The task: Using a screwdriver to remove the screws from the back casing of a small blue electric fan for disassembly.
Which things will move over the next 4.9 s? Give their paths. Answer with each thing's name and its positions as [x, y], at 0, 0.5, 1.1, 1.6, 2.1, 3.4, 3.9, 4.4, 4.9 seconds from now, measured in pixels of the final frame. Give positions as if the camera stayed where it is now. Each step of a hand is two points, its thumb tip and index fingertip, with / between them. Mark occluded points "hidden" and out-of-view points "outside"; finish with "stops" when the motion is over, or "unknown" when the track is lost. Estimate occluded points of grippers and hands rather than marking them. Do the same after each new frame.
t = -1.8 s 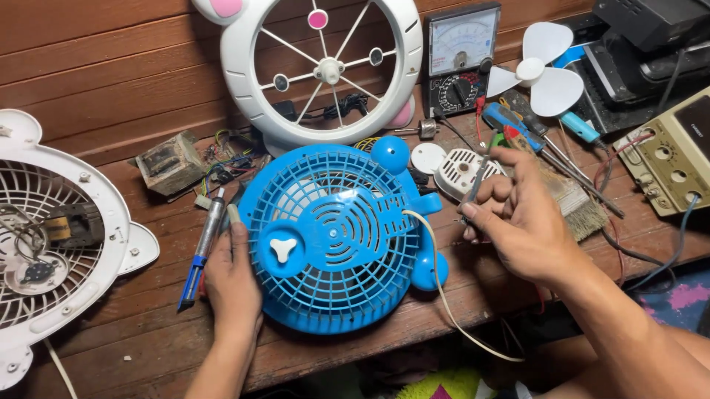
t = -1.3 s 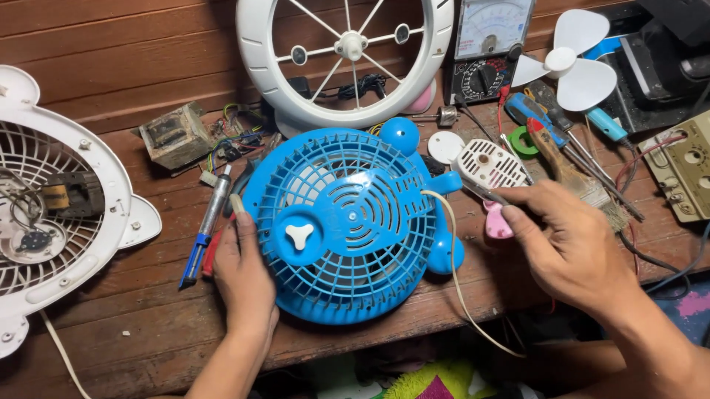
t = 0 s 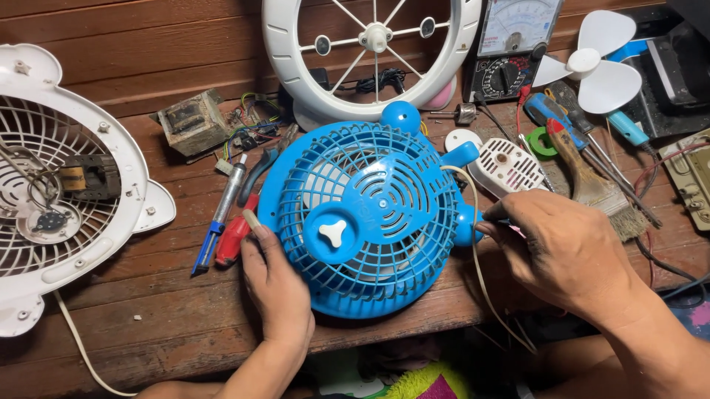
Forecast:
right hand: [488, 228]/[500, 227] [496, 207]/[519, 217] [480, 236]/[507, 218] [505, 241]/[533, 234] [486, 252]/[499, 226] [513, 242]/[507, 234] [480, 235]/[504, 201] [484, 225]/[519, 228] [515, 234]/[525, 236]

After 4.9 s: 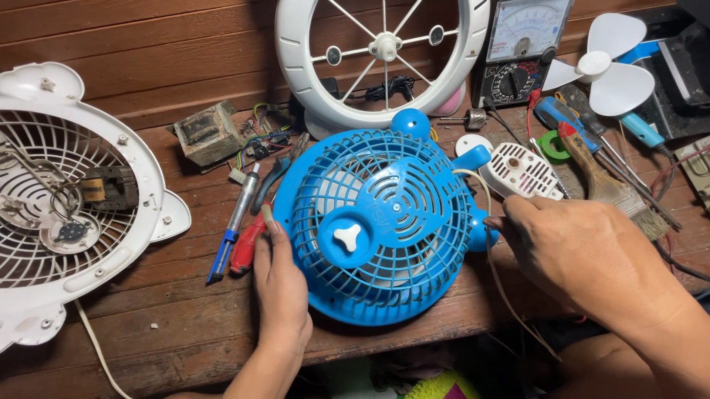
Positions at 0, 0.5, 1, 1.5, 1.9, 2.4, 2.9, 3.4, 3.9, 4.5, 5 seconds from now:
small blue electric fan: [374, 225] [374, 230] [377, 232] [376, 231] [373, 233] [372, 237] [373, 238] hidden hidden [376, 247] [374, 246]
thin dark blue screwdriver: [499, 222] [501, 225] [502, 225] [498, 218] [506, 203] [509, 177] [500, 182] [497, 183] [497, 186] [496, 182] [488, 178]
left hand: [270, 223]/[260, 210] [276, 191]/[277, 175] [282, 199]/[302, 196] [275, 206]/[285, 192] [270, 224]/[268, 205] [271, 244]/[272, 225] [271, 250]/[265, 229] unknown
right hand: [522, 231]/[532, 233] [525, 233]/[530, 237] [530, 242]/[522, 239] [510, 232]/[499, 216] [506, 220]/[495, 187] [490, 190]/[514, 165] [490, 194]/[518, 176] [497, 179]/[528, 188] [494, 189]/[522, 179] [481, 186]/[494, 155] [487, 189]/[491, 161]

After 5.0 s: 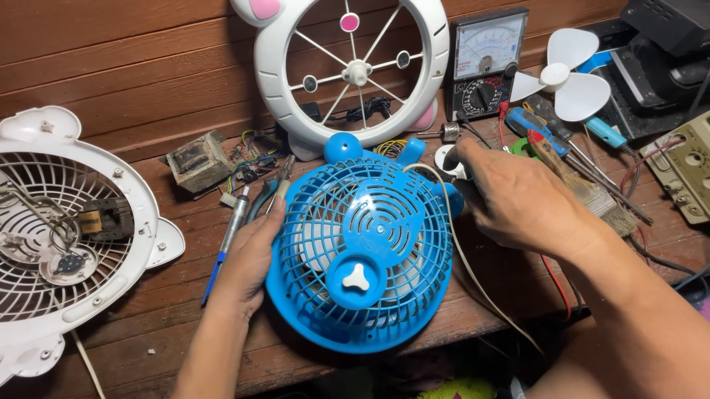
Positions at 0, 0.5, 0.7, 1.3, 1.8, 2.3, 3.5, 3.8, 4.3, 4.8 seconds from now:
small blue electric fan: [361, 250] [365, 254] [366, 257] [364, 257] [364, 262] [364, 265] [344, 288] [349, 270] [370, 266] [372, 235]
thin dark blue screwdriver: [461, 180] [461, 184] [462, 182] [495, 176] [491, 197] [518, 160] [502, 235] [500, 219] hidden hidden
left hand: [284, 200]/[308, 209] [276, 213]/[302, 215] [276, 218]/[300, 217] [274, 217]/[301, 217] [271, 224]/[296, 225] [267, 228]/[277, 211] [240, 257]/[248, 256] [255, 217]/[262, 204] [273, 209]/[301, 225] [192, 223]/[258, 188]
right hand: [462, 190]/[463, 164] [446, 193]/[466, 163] [472, 195]/[457, 170] [478, 188]/[490, 172] [479, 207]/[492, 199] [525, 155]/[528, 143] [509, 285]/[448, 243] [499, 236]/[442, 213] [463, 234]/[442, 221] [487, 223]/[462, 201]

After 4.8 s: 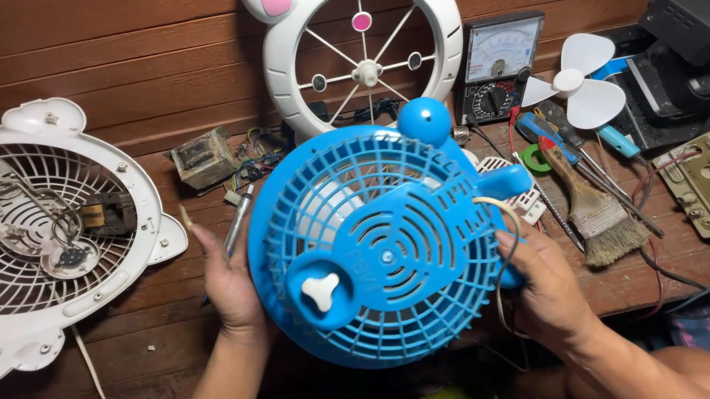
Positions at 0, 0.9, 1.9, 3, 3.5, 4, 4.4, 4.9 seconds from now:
small blue electric fan: [377, 244] [418, 240] [362, 244] [348, 248] [358, 252] [368, 252] [366, 249] [359, 244]
thin dark blue screwdriver: hidden hidden [468, 142] [475, 189] [456, 197] [470, 205] [474, 204] [479, 204]
left hand: [192, 227]/[261, 191] [234, 252]/[311, 217] [256, 239]/[278, 232] [255, 249]/[263, 236] [257, 242]/[260, 227] [270, 228]/[289, 216] [268, 223]/[298, 212] [270, 212]/[301, 214]
right hand: [497, 236]/[471, 211] [512, 243]/[509, 236] [482, 149]/[474, 136] [455, 189]/[462, 180] [442, 203]/[455, 190] [466, 207]/[492, 212] [469, 213]/[500, 212] [490, 249]/[470, 232]

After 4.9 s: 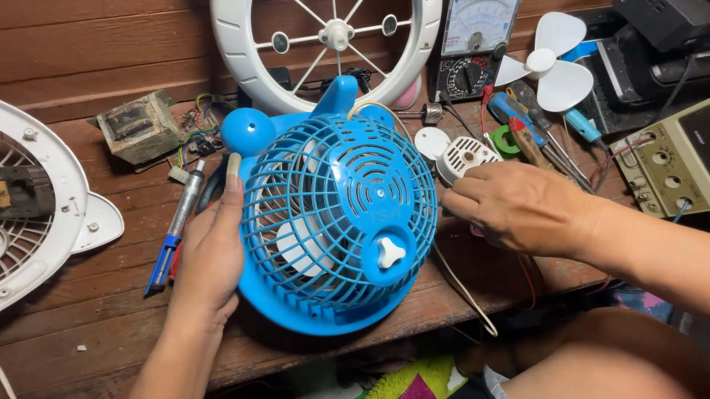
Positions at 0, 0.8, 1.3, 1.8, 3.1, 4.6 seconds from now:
thin dark blue screwdriver: [458, 176] [466, 176] hidden hidden [443, 180] [431, 184]
right hand: [467, 221]/[449, 204] [457, 184]/[457, 184] [468, 197]/[480, 191] [459, 188]/[463, 194] [462, 189]/[457, 187] [463, 184]/[444, 177]

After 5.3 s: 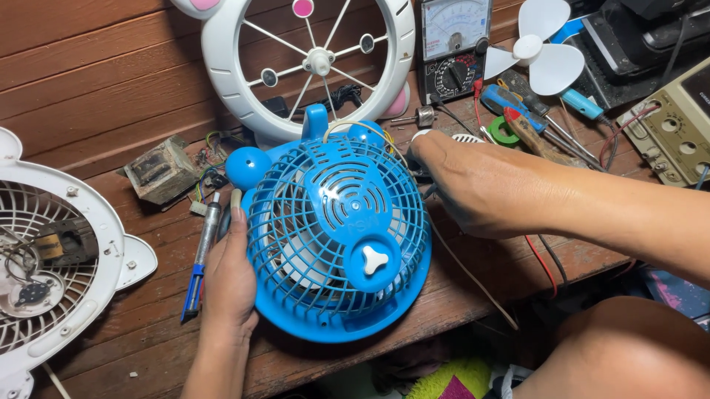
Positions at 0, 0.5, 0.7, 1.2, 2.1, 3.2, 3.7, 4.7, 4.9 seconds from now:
thin dark blue screwdriver: [428, 192] [427, 196] [429, 191] [428, 196] [429, 195] [480, 245] [458, 234] [438, 232] [445, 221]
left hand: [239, 209]/[268, 203] [236, 208]/[267, 202] [237, 207]/[266, 202] [236, 206]/[268, 203] [235, 207]/[267, 204] [244, 264]/[239, 244] [240, 288]/[228, 269] [243, 289]/[248, 262] [253, 289]/[246, 264]
right hand: [466, 183]/[441, 179] [423, 198]/[432, 165] [438, 199]/[436, 172] [431, 200]/[430, 161] [432, 207]/[431, 163] [495, 253]/[505, 245] [471, 245]/[486, 244] [442, 233]/[471, 238] [439, 212]/[471, 238]

